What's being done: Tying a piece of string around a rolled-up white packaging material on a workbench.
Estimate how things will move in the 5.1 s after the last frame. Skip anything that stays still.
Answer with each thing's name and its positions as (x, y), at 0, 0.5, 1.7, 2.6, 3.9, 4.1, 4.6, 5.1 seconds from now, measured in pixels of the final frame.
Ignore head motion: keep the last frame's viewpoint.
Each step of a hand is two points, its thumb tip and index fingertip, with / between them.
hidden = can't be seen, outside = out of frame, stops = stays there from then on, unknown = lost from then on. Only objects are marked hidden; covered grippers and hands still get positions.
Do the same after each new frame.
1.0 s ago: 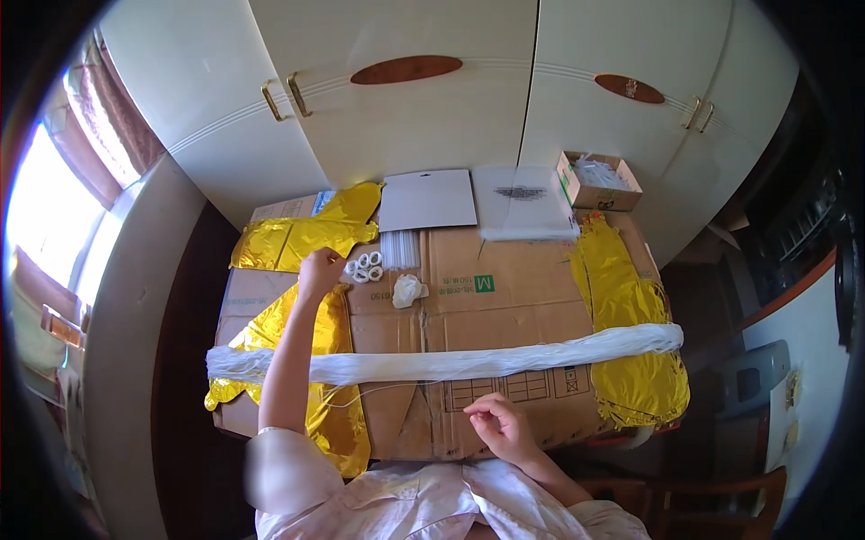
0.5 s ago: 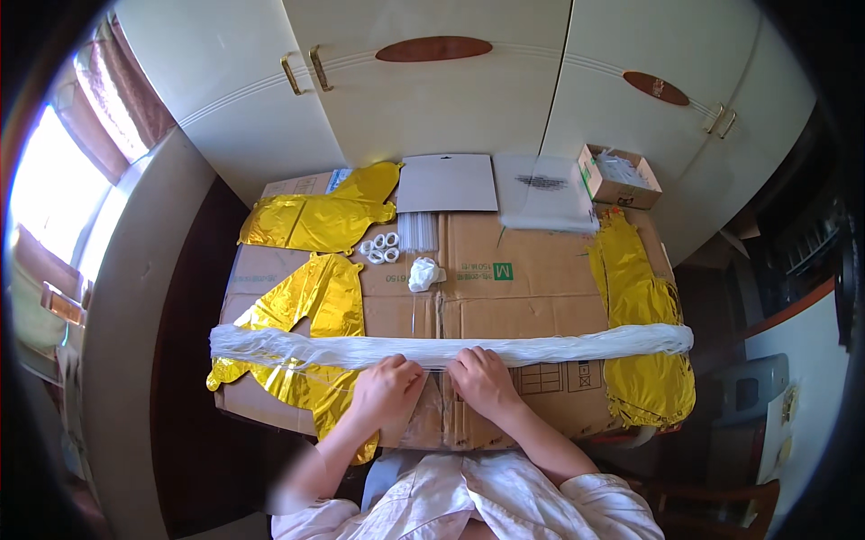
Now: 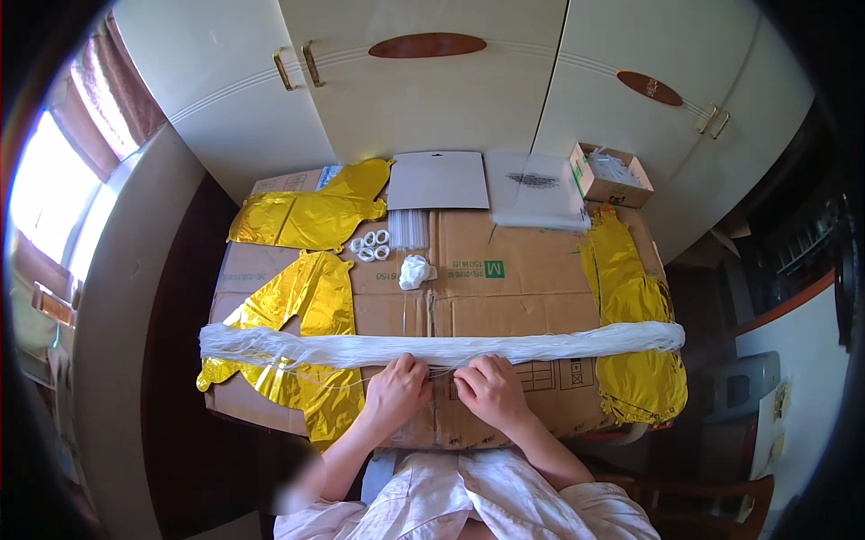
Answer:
single strand of white string: (441, 374) (443, 417) (461, 414) (442, 407) (430, 396) (436, 418) (447, 399) (421, 387)
left hand: (429, 382)/(422, 377) (460, 420)/(460, 412) (424, 429)/(430, 424) (386, 412)/(393, 430) (357, 397)/(364, 417) (407, 396)/(398, 405) (415, 402)/(411, 422) (409, 389)/(413, 377)
right hand: (461, 379)/(463, 377) (467, 420)/(457, 393) (490, 411)/(494, 412) (483, 401)/(488, 397) (467, 400)/(469, 398) (470, 426)/(469, 424) (495, 376)/(497, 373) (458, 429)/(455, 428)

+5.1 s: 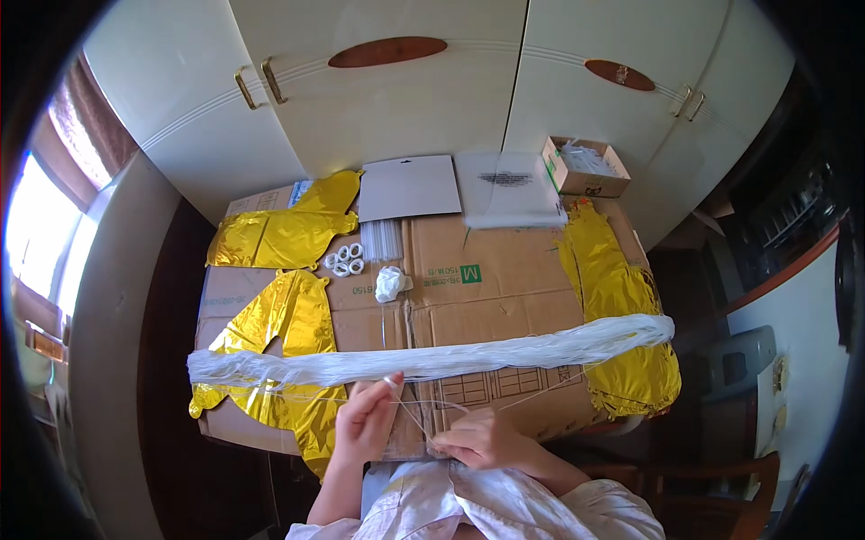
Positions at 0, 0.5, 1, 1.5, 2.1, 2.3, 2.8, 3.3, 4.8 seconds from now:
single strand of white string: (403, 402) (422, 405) (431, 442) (429, 412) (433, 427) (434, 409) (433, 426) (425, 426) (433, 399)
left hand: (392, 405)/(395, 392) (411, 424)/(421, 412) (416, 451)/(430, 451) (420, 426)/(434, 411) (425, 434)/(438, 428) (424, 414)/(432, 407) (422, 434)/(434, 428) (417, 434)/(430, 425) (423, 411)/(432, 397)
right hand: (446, 440)/(443, 439) (442, 451)/(442, 446) (459, 412)/(458, 407) (447, 437)/(448, 431) (445, 410)/(441, 406) (446, 426)/(443, 420) (443, 413)/(442, 406) (441, 405)/(435, 404) (436, 411)/(442, 406)

